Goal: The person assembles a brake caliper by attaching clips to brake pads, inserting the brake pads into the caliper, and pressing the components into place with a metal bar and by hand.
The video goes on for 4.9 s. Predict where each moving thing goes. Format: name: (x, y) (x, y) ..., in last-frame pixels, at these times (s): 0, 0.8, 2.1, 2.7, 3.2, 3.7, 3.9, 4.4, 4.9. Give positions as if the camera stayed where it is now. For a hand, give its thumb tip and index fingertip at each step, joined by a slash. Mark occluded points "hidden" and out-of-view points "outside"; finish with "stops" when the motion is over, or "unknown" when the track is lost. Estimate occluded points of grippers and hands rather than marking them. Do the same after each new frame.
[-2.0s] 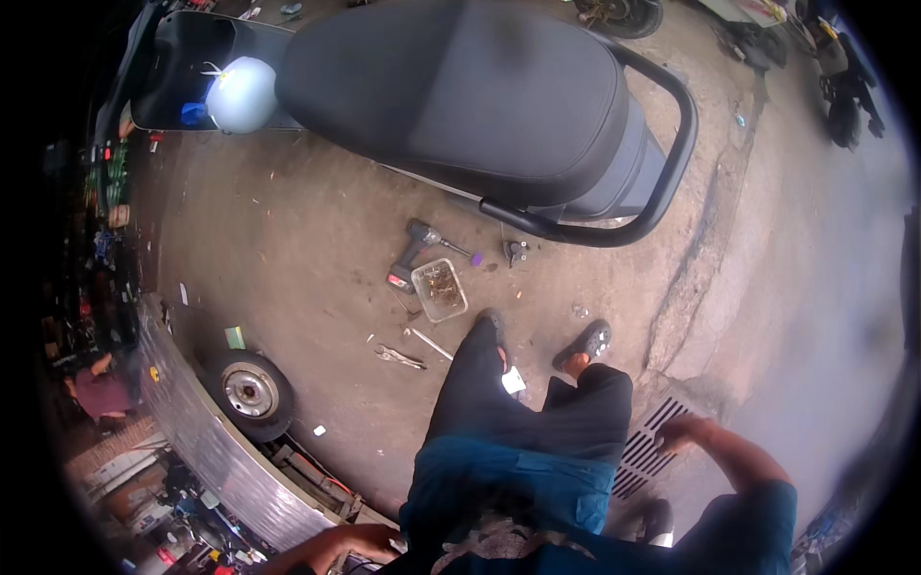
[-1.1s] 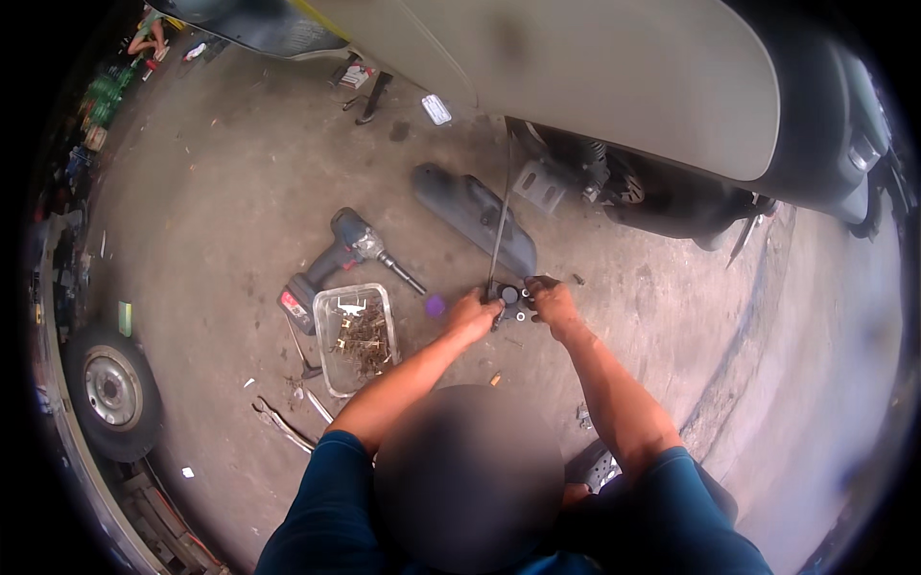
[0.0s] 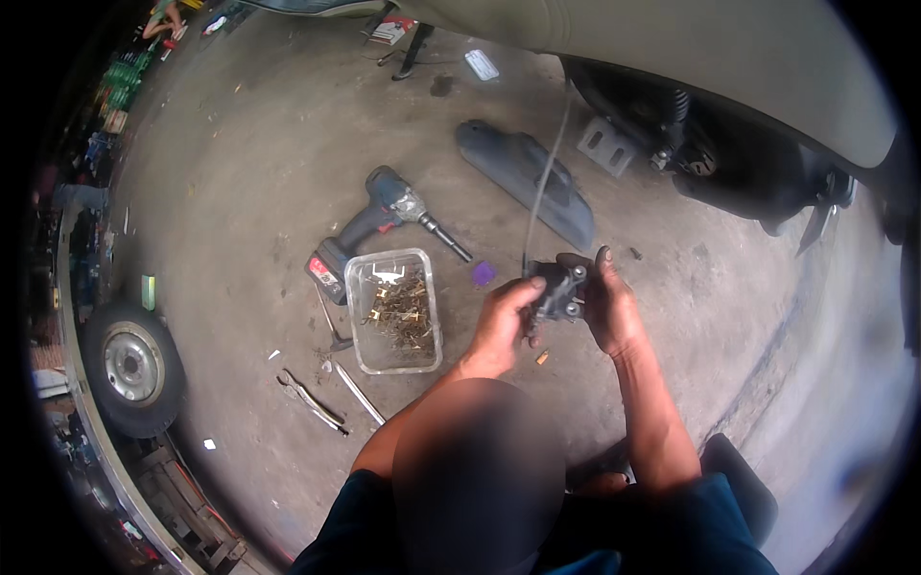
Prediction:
black brake caliper: (557, 290) (575, 296) (580, 264) stops
purple brake pad: (484, 273) (484, 273) (489, 278) (511, 302) (489, 282) (496, 270) (497, 270) (504, 274) (512, 286)
left hand: (538, 280)/(547, 292) (569, 316)/(570, 313) (498, 304)/(492, 279) (507, 330)/(514, 302) (497, 301)/(492, 290) (507, 309)/(493, 261) (510, 306)/(497, 267) (507, 308)/(498, 277) (501, 308)/(492, 285)
right hand: (607, 249)/(563, 258) (588, 264)/(578, 273) (507, 286)/(505, 281) (529, 301)/(521, 299) (506, 306)/(505, 282) (522, 282)/(509, 274) (525, 283)/(510, 276) (517, 288)/(511, 279) (517, 295)/(514, 288)

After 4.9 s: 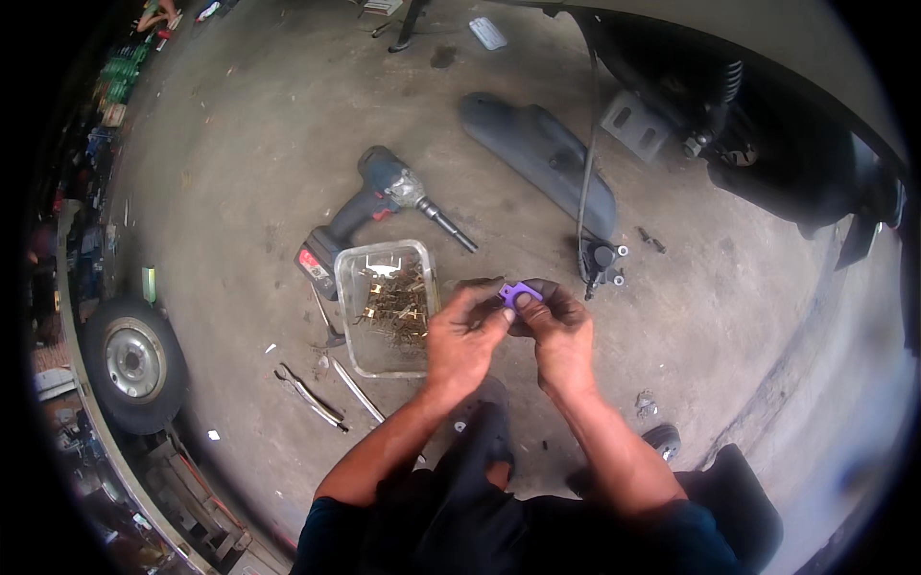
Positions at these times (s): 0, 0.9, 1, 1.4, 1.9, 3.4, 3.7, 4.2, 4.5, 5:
black brake caliper: (600, 260) (600, 260) (581, 252) (604, 262) (578, 283) (616, 272) (636, 270) (649, 282) (649, 284) (639, 279)
purple brake pad: (520, 295) (521, 324) (501, 319) (527, 309) (547, 290) (487, 284) (585, 288) (622, 299) (622, 300) (613, 296)
purple brake pad: hidden hidden hidden hidden hidden (495, 262) (588, 270) (621, 287) (621, 287) (613, 284)
left hand: (507, 309)/(497, 283) (514, 322)/(512, 299) (491, 322)/(492, 295) (515, 307)/(522, 285) (541, 303)/(544, 292) (479, 298)/(477, 250) (562, 301)/(562, 259) (590, 309)/(608, 275) (589, 307)/(610, 273) (582, 307)/(601, 277)
right hand: (525, 296)/(523, 285) (535, 314)/(531, 308) (588, 274)/(595, 261) (603, 272)/(622, 235) (551, 293)/(551, 293) (696, 243)/(604, 215) (706, 245)/(629, 225) (696, 248)/(635, 237) (693, 247)/(634, 239) unknown

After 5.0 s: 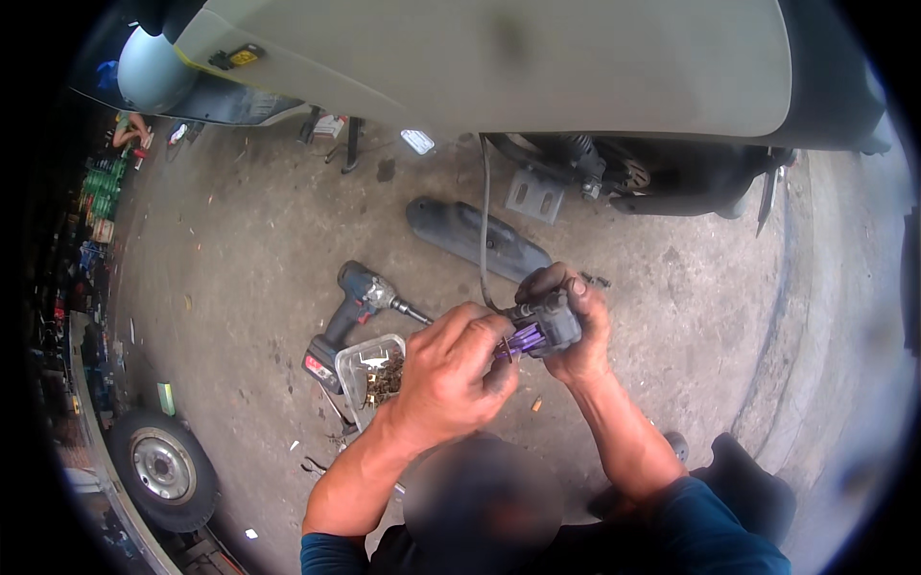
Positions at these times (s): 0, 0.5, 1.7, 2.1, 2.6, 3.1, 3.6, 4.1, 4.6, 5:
black brake caliper: (549, 321) (543, 319) (530, 316) (530, 312) (527, 314) (534, 316) (531, 310) (528, 315) (529, 319) (534, 322)
purple brake pad: (525, 341) (521, 338) (505, 327) (508, 323) (510, 329) (519, 326) (514, 318) (507, 329) (506, 343) (514, 341)
purple brake pad: (522, 332) (518, 328) (503, 321) (506, 317) (507, 321) (517, 320) (512, 312) (504, 323) hidden hidden
left hand: (507, 354)/(507, 330) (499, 347)/(500, 322) (495, 339)/(494, 316) (508, 335)/(493, 318) (503, 339)/(496, 317) (507, 338)/(503, 317) (502, 327)/(501, 305) (500, 337)/(496, 314) (501, 345)/(503, 323) (509, 351)/(511, 328)

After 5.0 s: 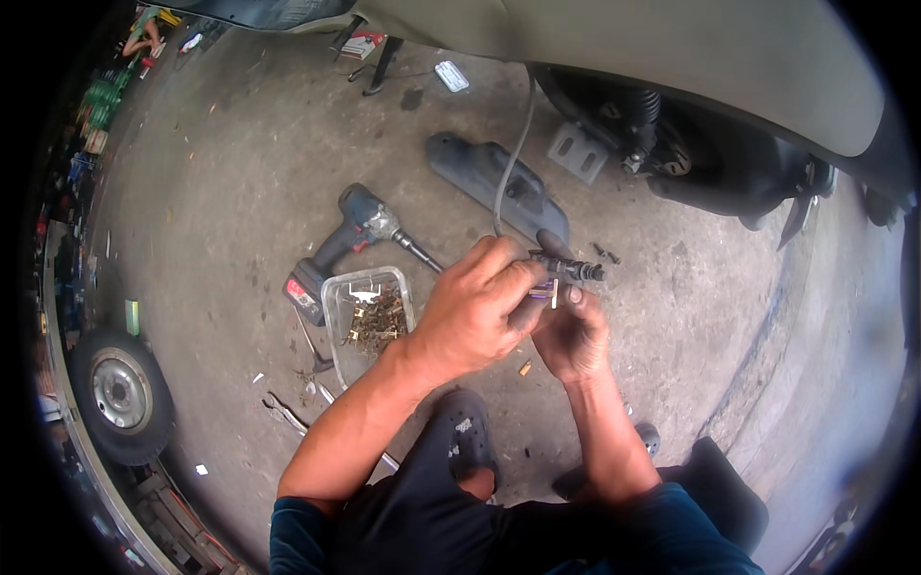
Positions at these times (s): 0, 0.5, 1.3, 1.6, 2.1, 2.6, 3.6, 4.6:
black brake caliper: (561, 276) (562, 284) (561, 279) (567, 272) (571, 277) (580, 267) (495, 262) (496, 265)
purple brake pad: (541, 292) (544, 302) (546, 308) (556, 291) (571, 285) (545, 279) (491, 267) (488, 268)
purple brake pad: hidden hidden hidden hidden (572, 274) (546, 267) (493, 255) (490, 255)
flat metal bar: (330, 397) (330, 397) (330, 397) (330, 397) (330, 397) (343, 427) (425, 259) (457, 274)
left hand: (532, 302)/(543, 276) (518, 315)/(534, 291) (535, 312)/(545, 290) (548, 297)/(556, 271) (551, 312)/(555, 262) (380, 443)/(371, 436) (418, 378)/(405, 345) (433, 394)/(422, 365)
right hand: (569, 288)/(550, 239) (569, 321)/(555, 240) (571, 296)/(549, 246) (574, 276)/(546, 245) (595, 271)/(560, 238) (616, 265)/(571, 229) (518, 256)/(504, 236) (527, 252)/(502, 230)

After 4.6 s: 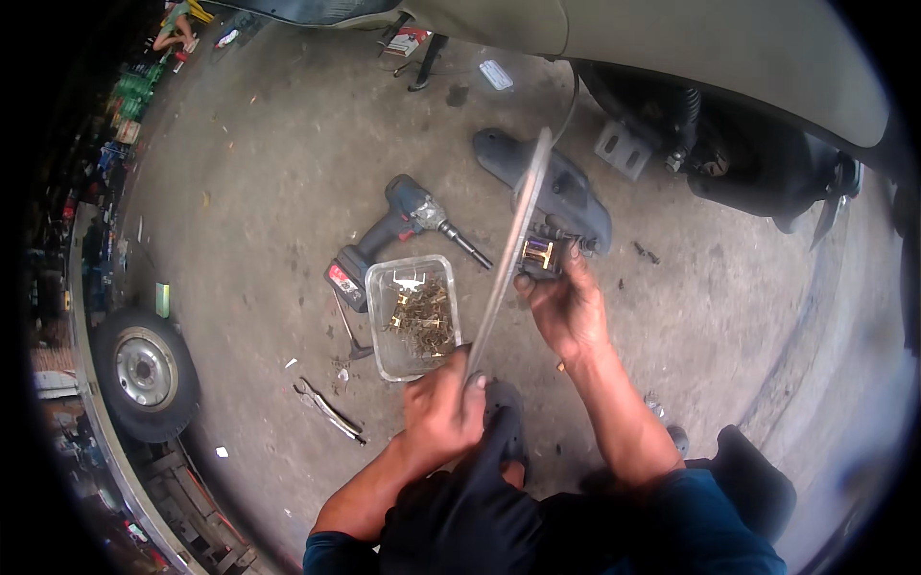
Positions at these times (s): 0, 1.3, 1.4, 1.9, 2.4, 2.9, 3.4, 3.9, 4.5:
black brake caliper: (545, 253) (566, 257) (573, 259) (587, 270) (579, 271) (593, 282) (589, 267) stops
purple brake pad: (538, 254) (566, 260) (572, 262) hidden hidden hidden (616, 280) stops
purple brake pad: (540, 243) (566, 250) (573, 253) (561, 271) (553, 279) (542, 271) (541, 294) (547, 314) (533, 301)
flat metal bar: (508, 259) (492, 329) (504, 315) (514, 317) stops
clear plastic tub of clips: (414, 316) (408, 314) (417, 291) (423, 285) stops
left hand: (477, 378)/(468, 348) (484, 385)/(473, 358) (507, 373)/(498, 334) (559, 285)/(556, 258) (550, 291)/(540, 268) (505, 271)/(518, 264) (513, 290)/(530, 292) (530, 310)/(538, 301) (530, 303)/(533, 300)
right hand: (576, 240)/(550, 220) (594, 252)/(573, 228) (600, 251)/(579, 226) (597, 281)/(593, 244) (614, 266)/(591, 244) (614, 269)/(605, 252) (647, 256)/(652, 245) (592, 303)/(588, 296) (562, 300)/(555, 300)

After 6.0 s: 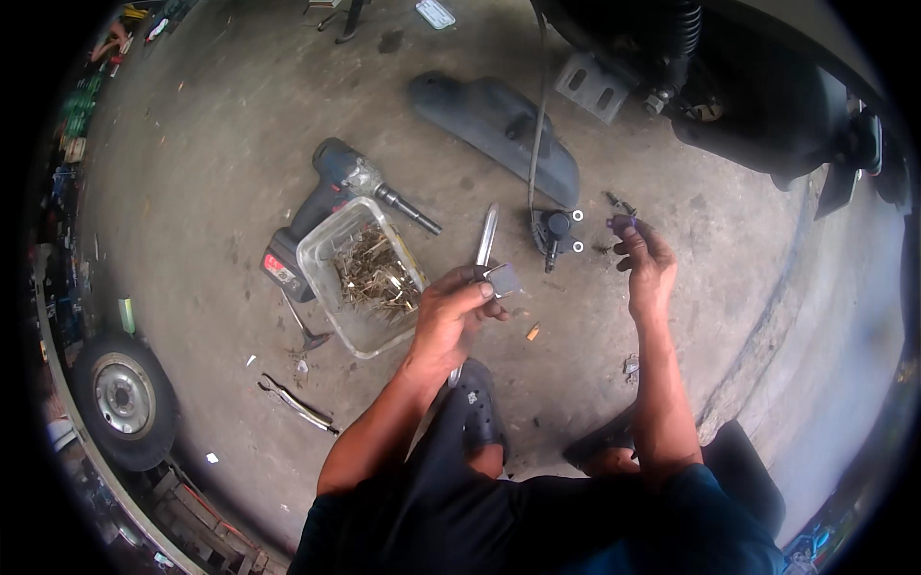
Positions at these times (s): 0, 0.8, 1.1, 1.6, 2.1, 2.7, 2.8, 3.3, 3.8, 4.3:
purple brake pad: (622, 224) (537, 254) (519, 274) (532, 272) (562, 277) (563, 316) (559, 318) (554, 321) (550, 295) (534, 293)
purple brake pad: (501, 280) (493, 276) (494, 268) (504, 269) (515, 300) (518, 326) (518, 328) (506, 315) (523, 248) (523, 248)
left hand: (489, 287)/(497, 271) (482, 277)/(486, 270) (490, 278)/(489, 270) (498, 283)/(496, 268) (504, 307)/(510, 287) (508, 322)/(537, 266) (510, 323)/(540, 269) (516, 305)/(534, 269) (537, 322)/(532, 303) (541, 310)/(530, 282)
right hand: (627, 228)/(621, 221) (547, 254)/(547, 236) (533, 269)/(527, 255) (549, 265)/(536, 256) (576, 246)/(554, 251) (534, 280)/(535, 315) (527, 291)/(532, 321) (531, 296)/(521, 308) (548, 256)/(536, 260) (542, 257)/(526, 259)

